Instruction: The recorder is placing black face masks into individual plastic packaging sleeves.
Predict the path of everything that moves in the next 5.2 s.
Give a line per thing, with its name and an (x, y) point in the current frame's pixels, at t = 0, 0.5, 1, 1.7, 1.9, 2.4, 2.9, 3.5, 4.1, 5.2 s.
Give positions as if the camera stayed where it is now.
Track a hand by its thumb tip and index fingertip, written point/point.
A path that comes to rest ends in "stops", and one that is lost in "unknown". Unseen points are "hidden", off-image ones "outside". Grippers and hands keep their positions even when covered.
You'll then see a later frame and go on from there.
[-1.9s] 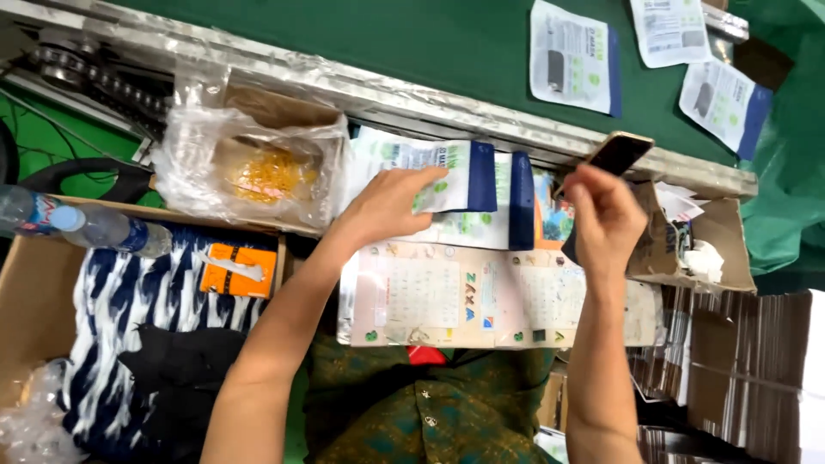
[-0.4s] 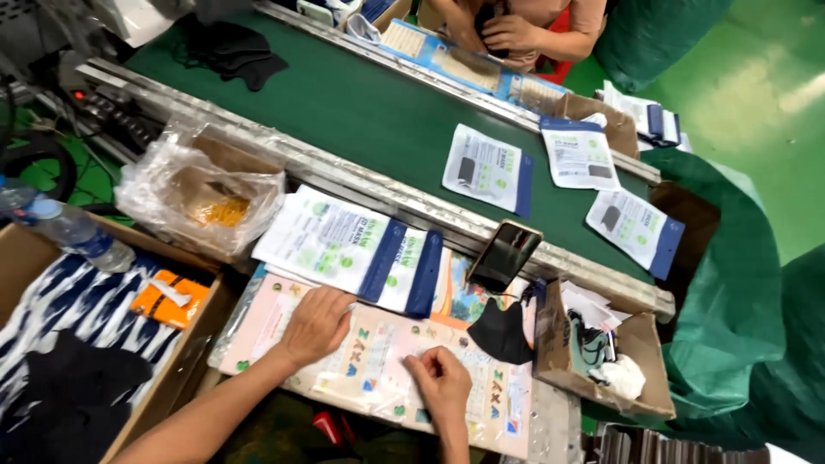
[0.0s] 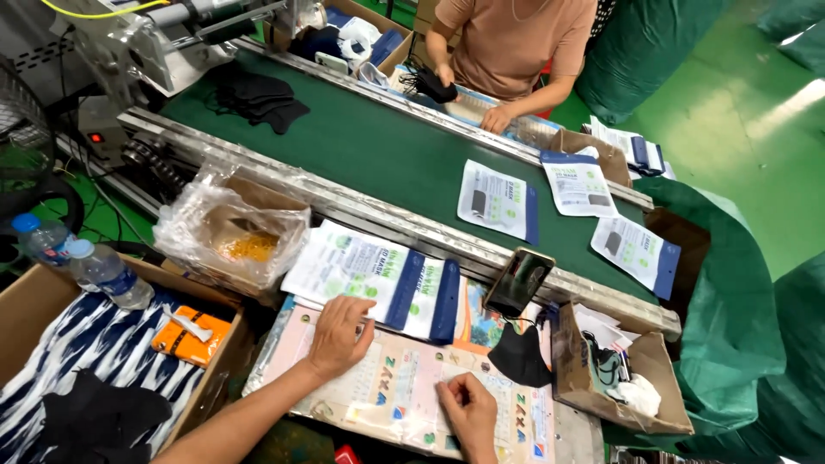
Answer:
stack of black face masks: (258, 98) (258, 98) (258, 98) (424, 269) (405, 342) (424, 357) (405, 407) (420, 392) (501, 352) (477, 353)
white and blue packaging sleeve: (355, 271) (355, 271) (355, 271) (355, 271) (355, 271) (355, 271) (355, 271) (355, 271) (334, 278) (332, 286)
left hand: (369, 320)/(371, 301) (356, 211)/(360, 186) (364, 167)/(359, 109) (398, 265)/(408, 242) (379, 323)/(387, 285) (403, 426)/(412, 360) (395, 416)/(408, 359) (408, 379)/(432, 362) (382, 286)/(384, 284) (386, 297)/(382, 296)
right hand: (440, 386)/(453, 392) (453, 393)/(464, 401) (457, 408)/(464, 414) (468, 290)/(489, 250) (429, 342)/(438, 314) (454, 374)/(478, 359) (412, 423)/(434, 384) (424, 398)/(443, 369) (498, 362)/(506, 346) (463, 361)/(474, 345)

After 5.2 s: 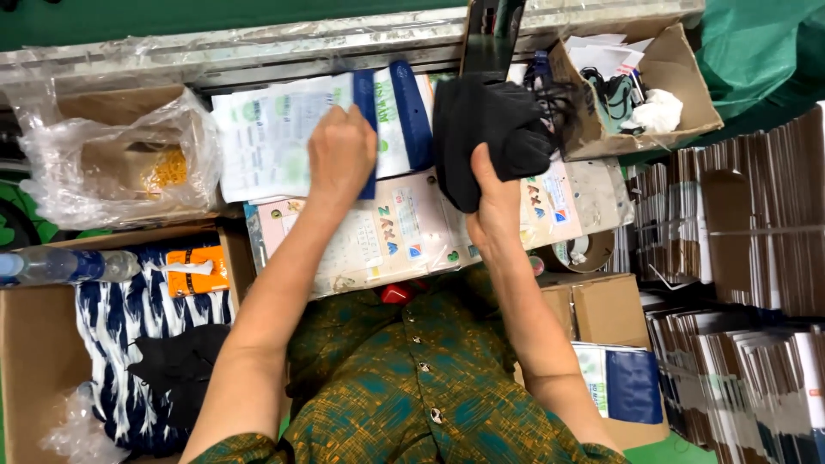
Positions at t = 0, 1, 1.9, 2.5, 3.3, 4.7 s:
stack of black face masks: (492, 133) (492, 192) (532, 188) (492, 162) hidden hidden
white and blue packaging sleeve: (297, 142) (441, 250) (497, 239) (465, 212) (479, 200) outside
left hand: (363, 122)/(357, 123) (443, 182)/(446, 138) (498, 187)/(512, 133) (488, 204)/(489, 167) (486, 190)/(480, 181) outside
right hand: (479, 150)/(485, 126) (512, 197)/(478, 173) (534, 221)/(507, 194) (503, 214)/(496, 194) (506, 194)/(509, 182) (513, 154)/(517, 146)

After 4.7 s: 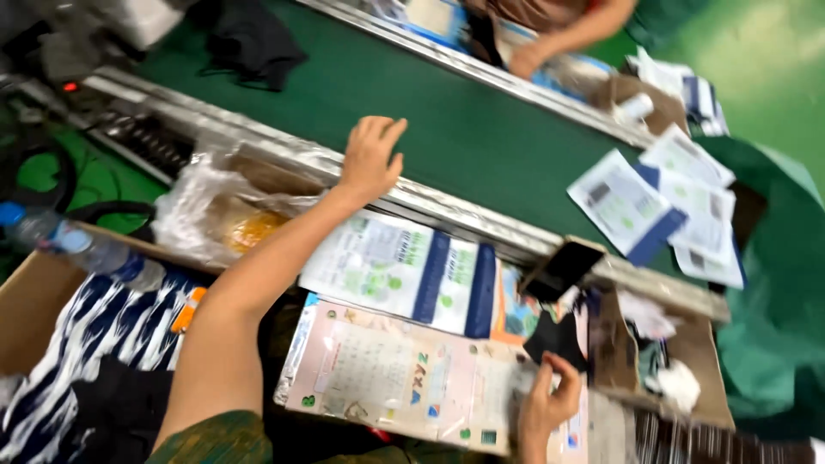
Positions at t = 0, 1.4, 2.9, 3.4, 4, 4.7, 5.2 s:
stack of black face masks: (251, 45) (317, 79) (458, 428) (445, 455) (497, 374) (491, 359) (485, 359)
white and blue packaging sleeve: (376, 264) (376, 264) (376, 264) (376, 264) (360, 271) (359, 275) (374, 292)
left hand: (397, 157)/(401, 121) (327, 91)/(324, 60) (445, 433)/(461, 373) (430, 444)/(466, 432) (410, 297)/(411, 293) (403, 308)/(405, 306) (416, 321)/(412, 319)
right hand: (546, 361)/(552, 356) (531, 363)/(537, 360) (463, 432)/(480, 401) (442, 419)/(468, 381) (473, 382)/(497, 360) (462, 373)/(486, 345) (457, 366)/(476, 341)

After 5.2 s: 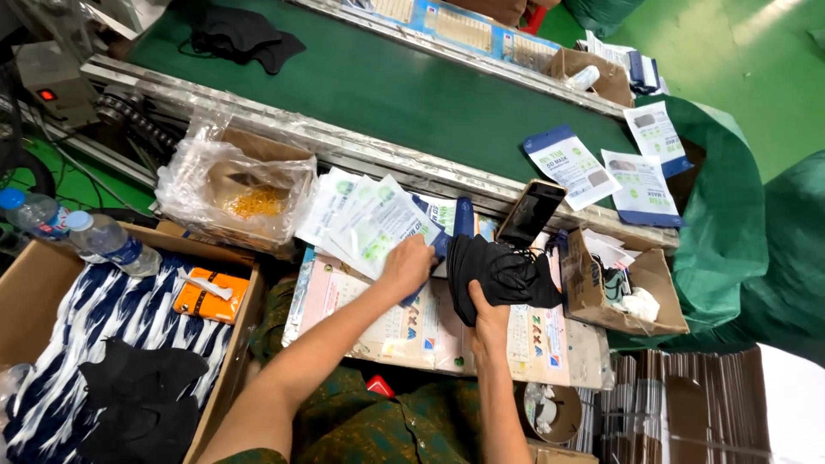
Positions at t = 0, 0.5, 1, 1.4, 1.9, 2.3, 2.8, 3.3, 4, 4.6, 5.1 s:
stack of black face masks: (245, 36) (245, 36) (245, 36) (245, 36) (245, 36) (245, 36) (245, 36) (245, 36) (389, 79) (530, 224) (473, 253)
white and blue packaging sleeve: (391, 232) (392, 239) (444, 214) (447, 215) (456, 296) (481, 278) (475, 228) (463, 179) (511, 130) stops
left hand: (430, 255)/(425, 255) (429, 255)/(428, 256) (444, 255)/(450, 243) (479, 271)/(483, 220) (484, 305)/(492, 270) (495, 278)/(498, 264) (489, 226)/(490, 216) (477, 170)/(480, 152) (383, 101)/(381, 90) (427, 247)/(427, 223) (460, 277)/(461, 249)
right hand: (472, 283)/(486, 265) (464, 276)/(475, 260) (470, 281)/(492, 259) (486, 293)/(496, 273) (498, 310)/(497, 297) (512, 283)/(515, 276) (501, 230)/(509, 235) (501, 184)/(508, 187) (538, 168)/(554, 144) (519, 243)/(535, 228) (486, 276)/(542, 246)

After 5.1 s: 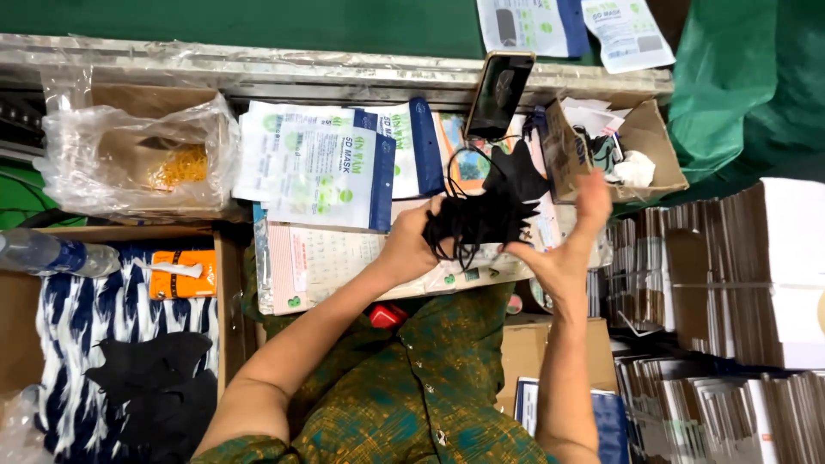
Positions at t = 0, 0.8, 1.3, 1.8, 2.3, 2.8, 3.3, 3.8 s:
stack of black face masks: (477, 219) (463, 265) (483, 210) (435, 222) (439, 207) hidden hidden hidden
white and blue packaging sleeve: (331, 174) (331, 174) (323, 186) (317, 181) (370, 170) (446, 265) (460, 257) (497, 244)
left hand: (465, 239)/(459, 203) (453, 269)/(474, 218) (389, 205)/(374, 188) (378, 203)/(375, 187) (391, 192)/(383, 151) (479, 258)/(479, 189) (473, 237)/(469, 219) (503, 232)/(493, 227)
right hand: (499, 237)/(569, 181) (453, 256)/(463, 203) (467, 226)/(483, 206) (426, 244)/(437, 212) (428, 221)/(446, 189) (469, 254)/(474, 242) (499, 247)/(510, 217) (522, 225)/(522, 225)

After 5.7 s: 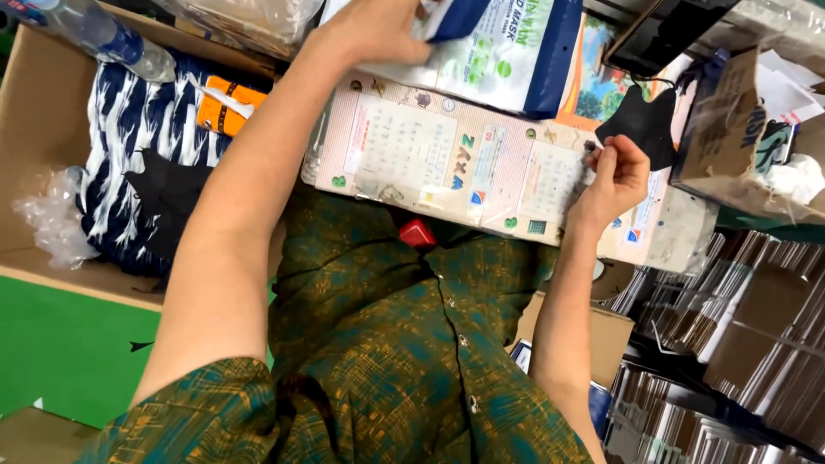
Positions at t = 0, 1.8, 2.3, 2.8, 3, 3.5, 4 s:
stack of black face masks: hidden outside (307, 104) (420, 141) (434, 139) (448, 142) (593, 121)
white and blue packaging sleeve: (432, 23) (440, 21) (440, 21) (440, 21) (440, 21) (440, 21) (457, 19)
left hand: (435, 63)/(445, 1) outside (489, 89)/(489, 42) (566, 194)/(568, 118) (549, 153)/(550, 112) (505, 191)/(517, 91) (553, 58)/(548, 41)
right hand: (611, 146)/(616, 141) (631, 113)/(657, 95) (587, 134)/(624, 74) (616, 149)/(654, 119) (577, 161)/(679, 129) (525, 182)/(538, 152) (566, 159)/(592, 143)

